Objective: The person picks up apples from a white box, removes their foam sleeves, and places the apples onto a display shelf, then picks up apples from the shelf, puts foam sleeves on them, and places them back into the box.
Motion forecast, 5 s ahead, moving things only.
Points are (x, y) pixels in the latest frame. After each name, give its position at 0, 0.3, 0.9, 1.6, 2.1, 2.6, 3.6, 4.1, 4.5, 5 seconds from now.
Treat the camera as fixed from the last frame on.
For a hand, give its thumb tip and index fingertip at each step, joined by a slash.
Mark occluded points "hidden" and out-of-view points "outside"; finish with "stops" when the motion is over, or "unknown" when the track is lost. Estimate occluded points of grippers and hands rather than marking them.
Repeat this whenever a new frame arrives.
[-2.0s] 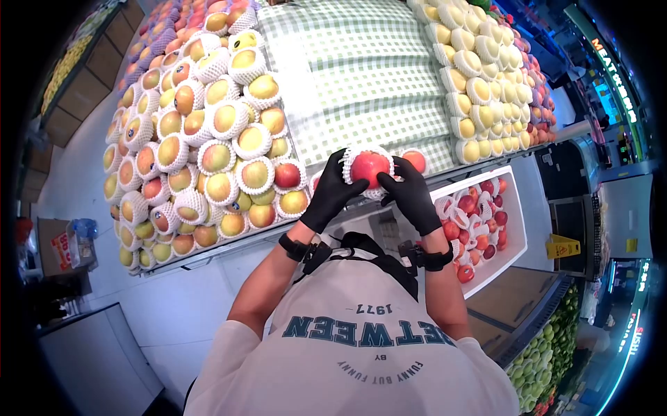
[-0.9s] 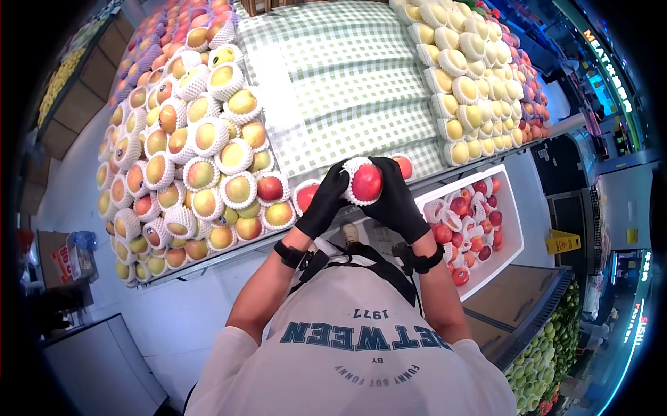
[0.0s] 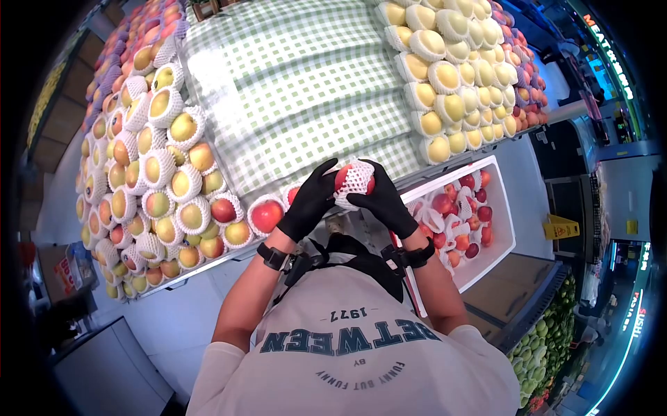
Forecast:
red apple in white foam sleeve: (354, 182) (402, 147) (388, 157) (391, 157) stops
left hand: (338, 187)/(337, 162) (304, 175)/(313, 166) (269, 197)/(280, 184) (245, 218)/(255, 203) (235, 225)/(243, 208) (249, 223)/(255, 230) (357, 234)/(357, 237) (372, 233)/(374, 234) (373, 241)/(376, 245) (357, 247)/(360, 249)
right hand: (346, 198)/(362, 161) (393, 160)/(407, 134) (385, 173)/(388, 143) (390, 172)/(394, 142) (390, 161)/(402, 139) (421, 200)/(419, 203) (430, 288)/(429, 288) (452, 260)/(451, 261) (447, 214)/(454, 213) (442, 200)/(447, 200)

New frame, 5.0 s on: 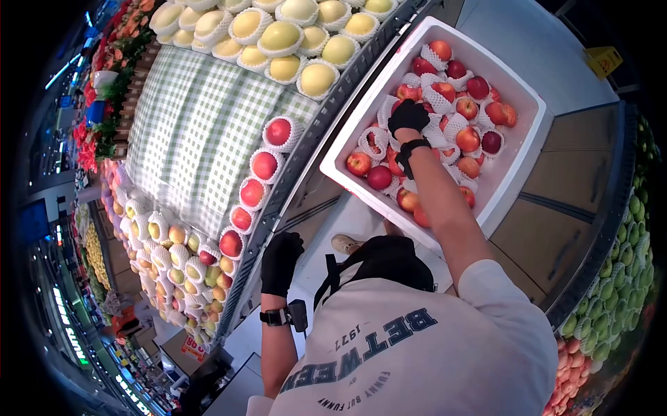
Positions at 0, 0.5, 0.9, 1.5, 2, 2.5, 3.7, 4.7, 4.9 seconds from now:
red apple: (399, 107) (402, 111) (387, 155) (368, 174) (410, 172) (405, 177) (309, 197) (362, 196) (369, 208)
left hand: (279, 239)/(290, 236) (269, 238)/(280, 235) (301, 203)/(309, 189) (366, 203)/(362, 185) (382, 177)/(383, 169) (413, 203)/(400, 158) (327, 210)/(316, 187) (351, 214)/(361, 183) (361, 224)/(370, 195)
right hand: (400, 112)/(409, 105) (391, 118)/(410, 104) (379, 178)/(405, 133) (383, 209)/(403, 164) (420, 197)/(431, 159) (406, 208)/(438, 166) (440, 141)/(443, 137) (386, 189)/(392, 177) (391, 192)/(391, 185)

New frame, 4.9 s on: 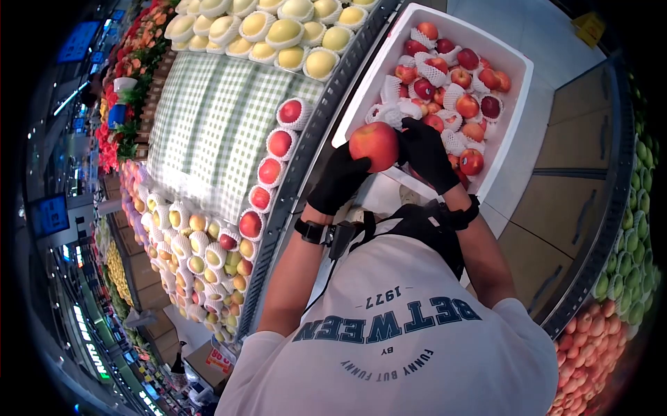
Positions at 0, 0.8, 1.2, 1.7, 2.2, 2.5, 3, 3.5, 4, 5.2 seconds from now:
red apple: (374, 147) (380, 130) (387, 130) (392, 133) (366, 138) (343, 154) (285, 190) (278, 181) (306, 117) (280, 89)
white foam net sleeve: (391, 120) (383, 117) (388, 124) (393, 128) (366, 135) (341, 152) (286, 190) (274, 181) (301, 121) (278, 92)
left hand: (366, 156)/(374, 138) (379, 142)/(364, 122) (369, 136)/(355, 116) (379, 138)/(376, 128) (353, 146)/(352, 133) (316, 160)/(324, 143) (293, 204)/(283, 177) (250, 192)/(270, 174) (281, 142)/(276, 132) (296, 114)/(278, 104)
right hand: (392, 131)/(393, 130) (388, 137)/(402, 109) (393, 140)/(402, 110) (392, 150)/(404, 111) (358, 167)/(371, 112) (337, 172)/(338, 130) (291, 217)/(289, 166) (274, 199)/(278, 156) (295, 135)/(301, 99) (282, 100)/(269, 78)

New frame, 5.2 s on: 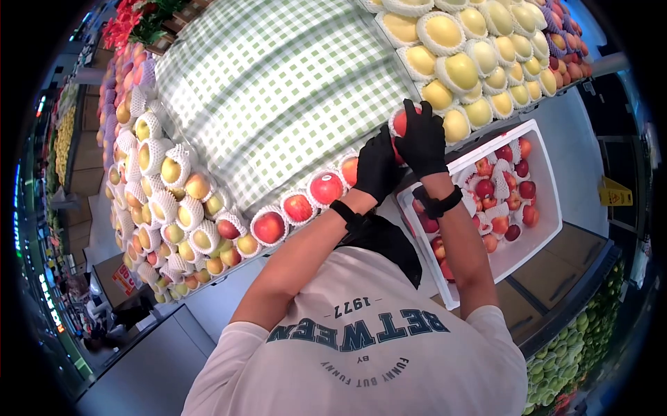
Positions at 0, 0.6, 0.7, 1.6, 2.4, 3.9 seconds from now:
left hand: (404, 163)/(394, 135) (405, 164)/(391, 141) (407, 164)/(389, 142) (414, 145)/(397, 111) (386, 160)/(384, 137) (320, 266)/(323, 266)
right hand: (403, 136)/(410, 103) (395, 133)/(413, 101) (397, 136)/(415, 104) (419, 136)/(435, 121) (437, 157)/(438, 154) (442, 284)/(442, 283)

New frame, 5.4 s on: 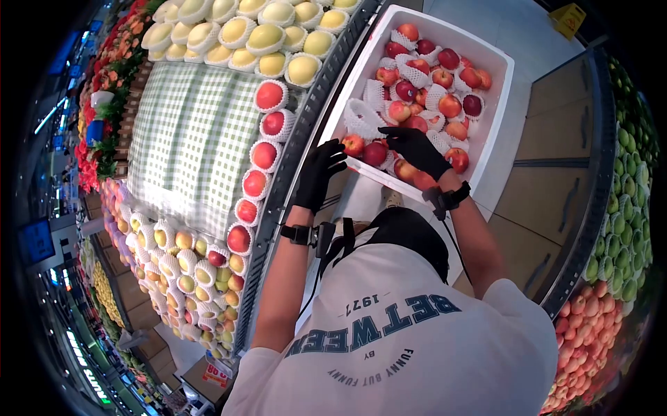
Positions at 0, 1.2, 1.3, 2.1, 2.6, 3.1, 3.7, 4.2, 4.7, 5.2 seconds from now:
large red apple: (415, 125) (415, 125) (415, 128) (391, 125) (379, 121) (366, 125) (385, 115) (404, 105) (379, 143) (378, 142)
white foam net sleeve: (364, 119) (312, 163) (307, 167) (300, 182) (356, 160) (385, 147) (371, 142) (342, 135) (355, 143) (359, 133)
left hand: (327, 146)/(337, 143) (311, 170)/(312, 159) (319, 181)/(310, 163) (292, 185)/(291, 178) (341, 152)/(353, 146) (366, 141)/(368, 129) (363, 142)/(362, 123) (330, 144)/(321, 117) (345, 149)/(350, 120) (358, 137)/(339, 116)
right hand: (388, 142)/(382, 131) (402, 146)/(399, 130) (402, 143)/(401, 127) (382, 138)/(389, 107) (372, 142)/(385, 98) (380, 161)/(393, 108) (384, 137)/(401, 96) (394, 138)/(400, 106) (392, 143)/(378, 134) (382, 145)/(379, 120)

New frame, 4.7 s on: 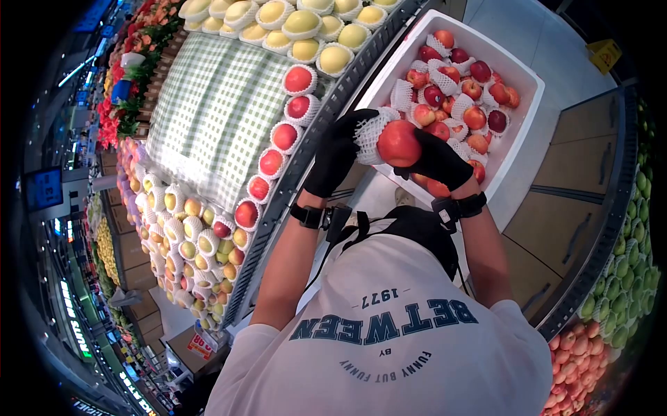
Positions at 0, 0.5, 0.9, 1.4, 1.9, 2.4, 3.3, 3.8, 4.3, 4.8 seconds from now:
large red apple: (399, 142) (399, 142) (392, 133) (399, 130) (389, 130) (380, 136) (352, 147) (319, 165) (261, 208) (248, 219)
white foam net sleeve: (373, 136) (379, 128) (388, 112) (401, 120) (389, 128) (380, 134) (354, 147) (321, 167) (259, 209) (245, 220)
left hand: (362, 141)/(372, 113) (377, 131)/(362, 109) (377, 139)/(367, 115) (381, 129)/(374, 115) (369, 127)/(375, 118) (367, 129)/(372, 119) (336, 142)/(352, 133) (294, 159)/(317, 149) (243, 194)/(267, 183) (233, 204)/(247, 196)
right hand: (410, 143)/(398, 133) (399, 143)/(401, 118) (404, 151)/(413, 113) (403, 143)/(420, 112) (404, 140)/(412, 114) (404, 136)/(406, 123) (373, 149)/(376, 123) (328, 197)/(327, 136) (252, 225)/(245, 199) (247, 234)/(230, 210)

